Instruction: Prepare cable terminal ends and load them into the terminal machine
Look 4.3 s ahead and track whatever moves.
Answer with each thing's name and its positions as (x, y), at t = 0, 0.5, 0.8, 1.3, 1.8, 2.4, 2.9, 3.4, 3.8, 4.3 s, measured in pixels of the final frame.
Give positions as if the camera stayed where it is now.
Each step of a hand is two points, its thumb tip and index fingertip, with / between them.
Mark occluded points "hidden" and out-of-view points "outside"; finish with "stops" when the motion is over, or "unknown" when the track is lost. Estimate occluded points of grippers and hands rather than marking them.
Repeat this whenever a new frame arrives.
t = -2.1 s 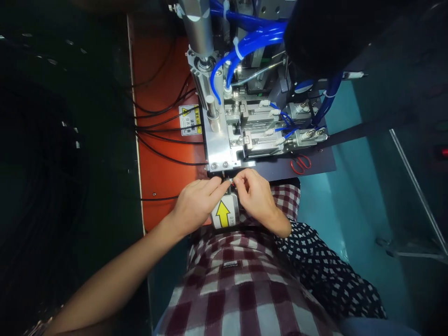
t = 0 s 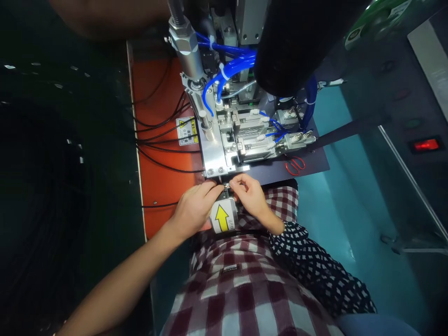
thin black cable: (164, 206) (164, 209) (168, 206) (170, 202) (170, 202) (171, 202) (173, 200) (174, 199) (173, 201) (160, 215)
left hand: (214, 193)/(222, 187) (216, 197)/(222, 187) (217, 198)/(225, 188) (217, 199)/(226, 188) (217, 199)/(225, 188) (216, 198)/(226, 188) (217, 198)/(226, 188) (217, 198)/(225, 188) (216, 197)/(225, 188) (208, 199)/(217, 189)

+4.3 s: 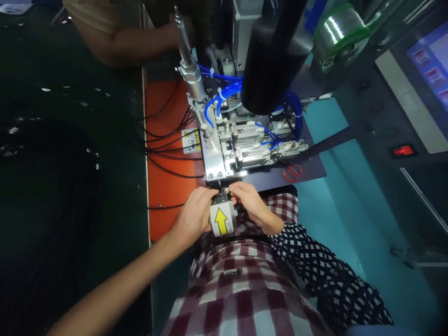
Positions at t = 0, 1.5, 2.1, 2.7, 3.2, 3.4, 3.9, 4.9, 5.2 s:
thin black cable: (168, 207) (168, 194) (168, 170) stops
thin black cable: hidden hidden hidden hidden (205, 224) (190, 227) (171, 235) (101, 271) (101, 271)
bunch of black cables: hidden (70, 186) (70, 186) (70, 186) (70, 186) (70, 186) (70, 186) outside outside
left hand: (209, 202)/(217, 193) (191, 215)/(195, 196) (175, 193)/(175, 177) (51, 241)/(84, 211) (175, 219)/(180, 218) (153, 215)/(154, 198) (45, 174)/(34, 182) (7, 155)/outside outside
right hand: (228, 185)/(231, 192) (246, 189)/(248, 196) (250, 190)/(252, 193) (259, 195)/(259, 200) (220, 260)/(210, 237) (231, 255)/(215, 262) (219, 286)/(187, 282) (79, 179)/(83, 184) (43, 167)/(54, 180)

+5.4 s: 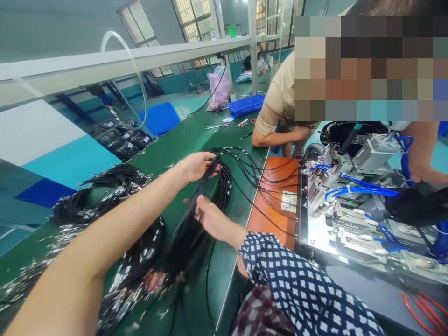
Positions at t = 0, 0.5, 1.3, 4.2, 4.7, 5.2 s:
bunch of black cables: (199, 196) (245, 183) (244, 193) hidden (245, 198) (238, 189)
left hand: (216, 157)/(217, 163) (229, 191)/(223, 187) (191, 217)/(195, 204) unknown
right hand: (197, 195)/(193, 198) (244, 166)/(240, 167) (237, 192)/(239, 194) unknown

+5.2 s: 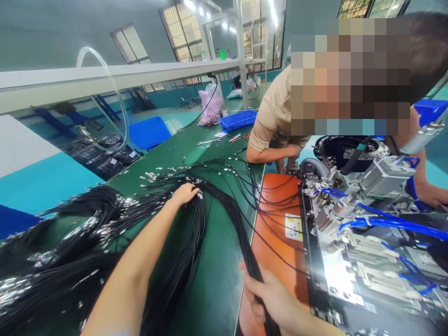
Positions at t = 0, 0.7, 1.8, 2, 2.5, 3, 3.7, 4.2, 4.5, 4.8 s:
bunch of black cables: (238, 224) (265, 278) (288, 303) stops
thin black cable: hidden hidden (254, 321) (262, 321) (288, 334) (280, 329) (286, 335) outside stops
left hand: (198, 178)/(199, 178) (239, 273)/(261, 265) outside outside outside outside outside outside outside outside
right hand: (239, 270)/(238, 267) outside outside outside outside outside outside outside outside outside

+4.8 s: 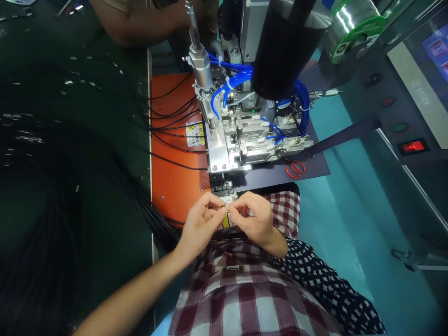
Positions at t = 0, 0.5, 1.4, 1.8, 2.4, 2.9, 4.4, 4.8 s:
left hand: (228, 205)/(223, 206) (225, 201)/(222, 209) (225, 201)/(222, 210) (228, 204)/(227, 207) (231, 214)/(234, 215) (233, 208)/(229, 211) (230, 210)/(227, 213) (228, 209)/(230, 212)

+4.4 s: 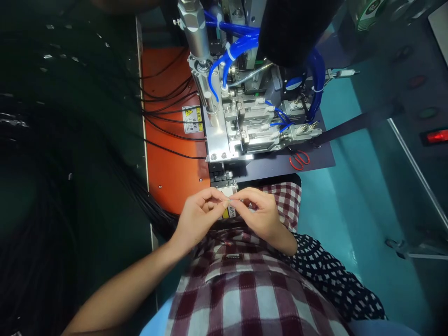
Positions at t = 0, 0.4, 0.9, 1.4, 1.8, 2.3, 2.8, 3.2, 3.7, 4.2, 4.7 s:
thin black cable: (167, 212) (168, 211) (167, 198) (167, 194) stops
left hand: (230, 201)/(227, 205) (227, 201)/(230, 204) (216, 183)/(223, 180) (214, 182)/(227, 175) stops
right hand: (232, 200)/(230, 203) (232, 195)/(235, 201) (237, 173)/(239, 179) (233, 171)/(237, 177) stops

